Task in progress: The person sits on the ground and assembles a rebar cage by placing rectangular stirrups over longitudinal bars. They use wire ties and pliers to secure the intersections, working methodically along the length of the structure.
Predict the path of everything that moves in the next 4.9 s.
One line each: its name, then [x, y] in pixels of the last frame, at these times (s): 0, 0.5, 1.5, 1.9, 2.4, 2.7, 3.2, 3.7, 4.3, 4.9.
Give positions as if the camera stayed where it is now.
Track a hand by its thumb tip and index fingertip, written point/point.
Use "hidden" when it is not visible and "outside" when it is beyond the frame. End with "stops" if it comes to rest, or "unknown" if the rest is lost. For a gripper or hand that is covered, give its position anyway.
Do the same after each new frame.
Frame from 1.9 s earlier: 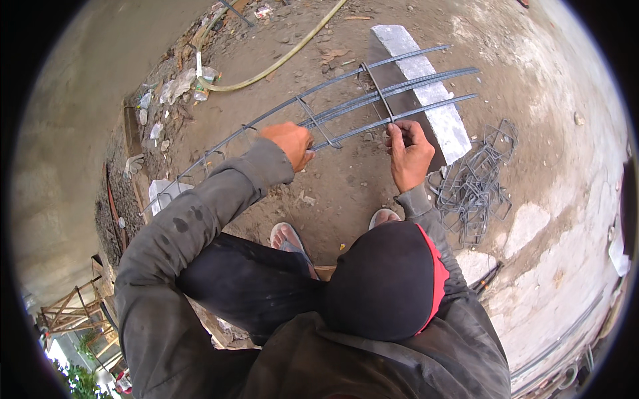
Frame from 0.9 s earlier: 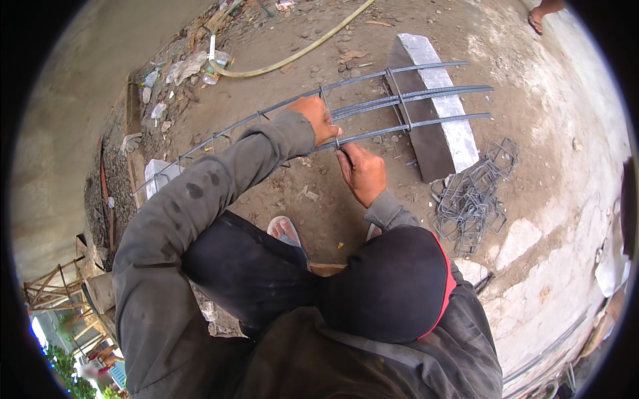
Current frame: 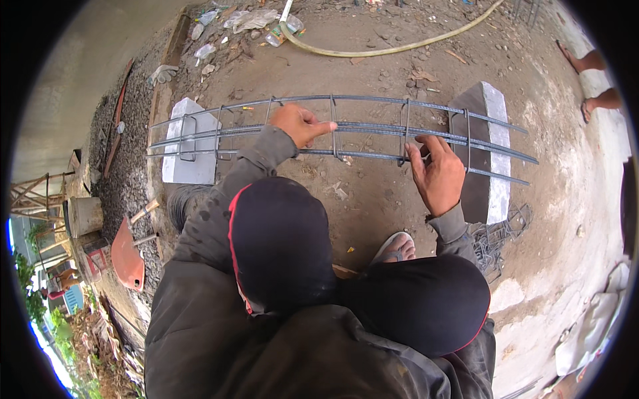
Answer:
steel rebar cage with stirrups: [334, 128] [341, 126] [291, 129] [281, 127] [281, 126] [277, 127] [281, 127] [308, 127] [336, 127] [309, 128]
left hand: [336, 126]/[317, 134] [343, 135]/[329, 140] [266, 128]/[255, 131] [224, 130]/[216, 133] [229, 132]/[223, 135] [198, 137]/[192, 141] [185, 148]/[182, 149] [184, 142]/[179, 144] [225, 131]/[215, 131] [273, 130]/[261, 126]
right hand: [411, 149]/[421, 147] [404, 138]/[412, 141] [438, 135]/[443, 146] [441, 134]/[444, 148] [441, 137]/[442, 149] [444, 139]/[445, 151] [447, 143]/[445, 151] [445, 143]/[446, 151] [435, 147]/[440, 151] [341, 164]/[332, 140]

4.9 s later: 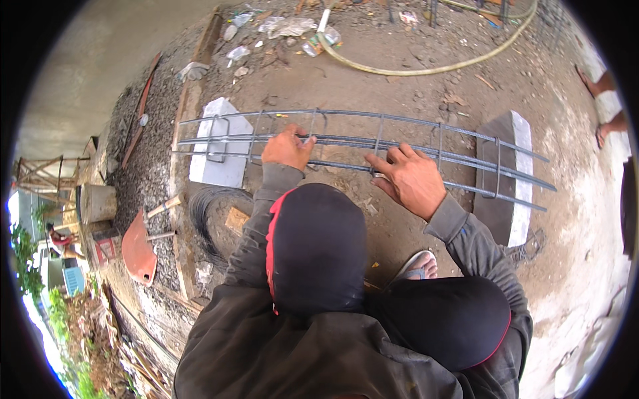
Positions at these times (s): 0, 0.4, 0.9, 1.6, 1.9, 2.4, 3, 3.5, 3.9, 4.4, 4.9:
steel rebar cage with stirrups: [349, 143] [346, 142] [440, 158] stops
thin piece of tie wire: hidden hidden hidden hidden [593, 258] hidden hidden [594, 138] [538, 77] [577, 260] [601, 245]
left hand: [313, 140]/[301, 135] [314, 141]/[303, 135] [304, 154]/[315, 141] [328, 185]/[327, 190] [415, 185]/[408, 184] unknown
right hand: [381, 182]/[375, 157] [381, 180]/[379, 159] [536, 304]/[537, 302] [541, 256]/[543, 256] [588, 260]/[591, 257] [599, 312]/[610, 297] [587, 68]/[577, 46] [550, 54]/[544, 34] [573, 199]/[578, 170] [558, 281]/[556, 270] [572, 286]/[579, 274]

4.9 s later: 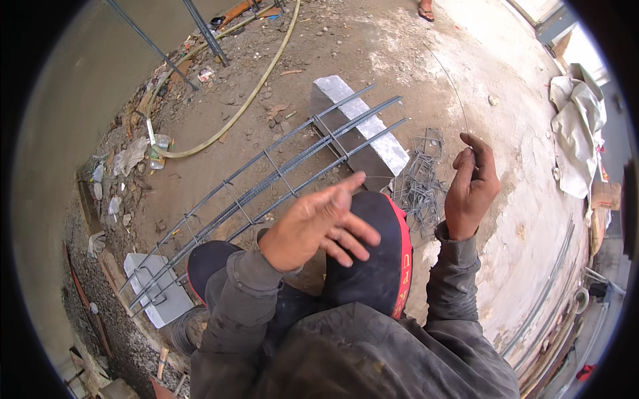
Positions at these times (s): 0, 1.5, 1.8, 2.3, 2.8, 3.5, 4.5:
thin piece of tie wire: [459, 100] [323, 280] [341, 264] [341, 264] [337, 199] [359, 163] hidden
left hand: [333, 188]/[367, 197] [198, 189]/[239, 174] [194, 213]/[236, 203] [206, 222]/[253, 233] [299, 264]/[317, 286] [294, 229]/[320, 247] [96, 89]/[103, 81]
right hand: [463, 155]/[461, 140] [374, 204]/[372, 199] [274, 249]/[274, 230] [290, 259]/[283, 254] [281, 249]/[269, 223] [298, 214]/[290, 193] [403, 240]/[405, 220]

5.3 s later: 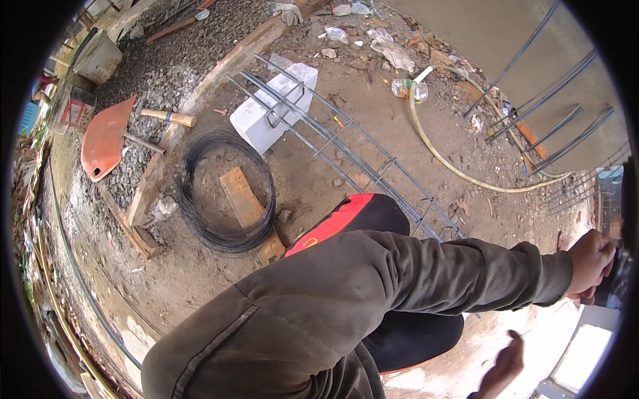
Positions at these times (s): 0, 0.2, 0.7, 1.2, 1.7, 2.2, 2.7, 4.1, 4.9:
steel rebar cage with stirrups: [375, 177] [375, 177] [375, 177] [375, 177] [375, 177] [375, 177] [375, 177] [375, 177] [397, 195]
thin piece of tie wire: hidden hidden [500, 394] [475, 368] [454, 347] hidden hidden hidden [447, 295]
left hand: [608, 244]/[599, 269] [601, 263]/[594, 282] [598, 259]/[591, 277] [542, 340]/[536, 345] [504, 299]/[492, 313] [518, 202]/[508, 217] [497, 274]/[486, 292] [449, 290]/[481, 253] [457, 288]/[447, 275]
right hand: [523, 350]/[521, 340] [530, 372]/[533, 359] [517, 377]/[511, 369] [453, 367]/[442, 360] [440, 366]/[431, 362] [410, 366]/[411, 361] [423, 357]/[416, 350] [417, 315]/[418, 306] [440, 306]/[445, 298]

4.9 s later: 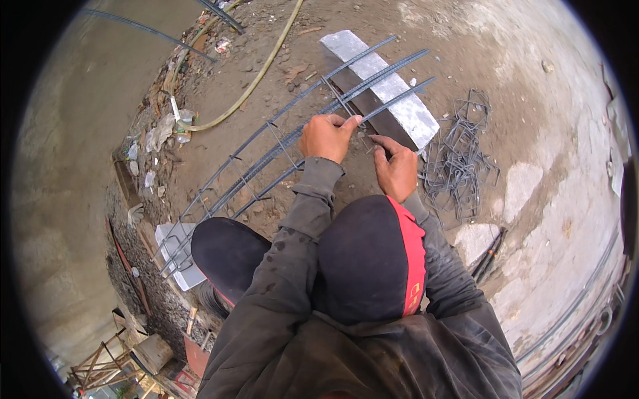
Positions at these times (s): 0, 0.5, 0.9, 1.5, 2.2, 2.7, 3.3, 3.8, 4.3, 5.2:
steel rebar cage with stirrups: [262, 163] [263, 163] [266, 162] [273, 158] [292, 152] [295, 149] [292, 149] stops
thin piece of tie wire: [367, 136] [365, 130] [364, 123] [361, 115] [368, 115] [370, 123] [369, 122] hidden hidden [368, 121]
left hand: [360, 119]/[342, 129] [358, 119]/[350, 124] [359, 118]/[351, 124] [356, 118]/[349, 124] [366, 121]/[355, 123] stops
right hand: [380, 150]/[374, 137] [378, 147]/[374, 137] [378, 135]/[376, 131] [369, 110]/[371, 105] [374, 113]/[371, 99] [381, 143]/[376, 125] [375, 160]/[379, 150] [390, 190]/[390, 178] [388, 203]/[390, 192] [368, 119]/[366, 133]

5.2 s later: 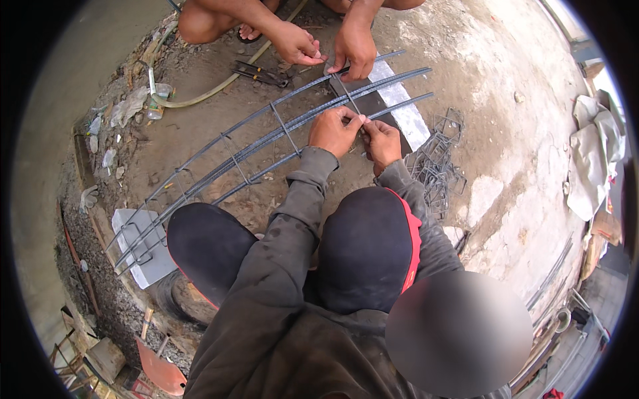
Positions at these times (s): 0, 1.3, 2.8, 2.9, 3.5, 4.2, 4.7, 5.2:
steel rebar cage with stirrups: [258, 145] [271, 134] [262, 146] stops
pliers with orange and black handles: [462, 242] [457, 248] [508, 148] [437, 150] [389, 144] [385, 149] stops
right hand: [366, 119]/[361, 132] [449, 250]/[462, 259] [492, 173]/[490, 169] [442, 180]/[446, 175] [401, 171]/[414, 165] [397, 174]/[395, 168] [390, 168]/[400, 164] [382, 173]/[391, 170]

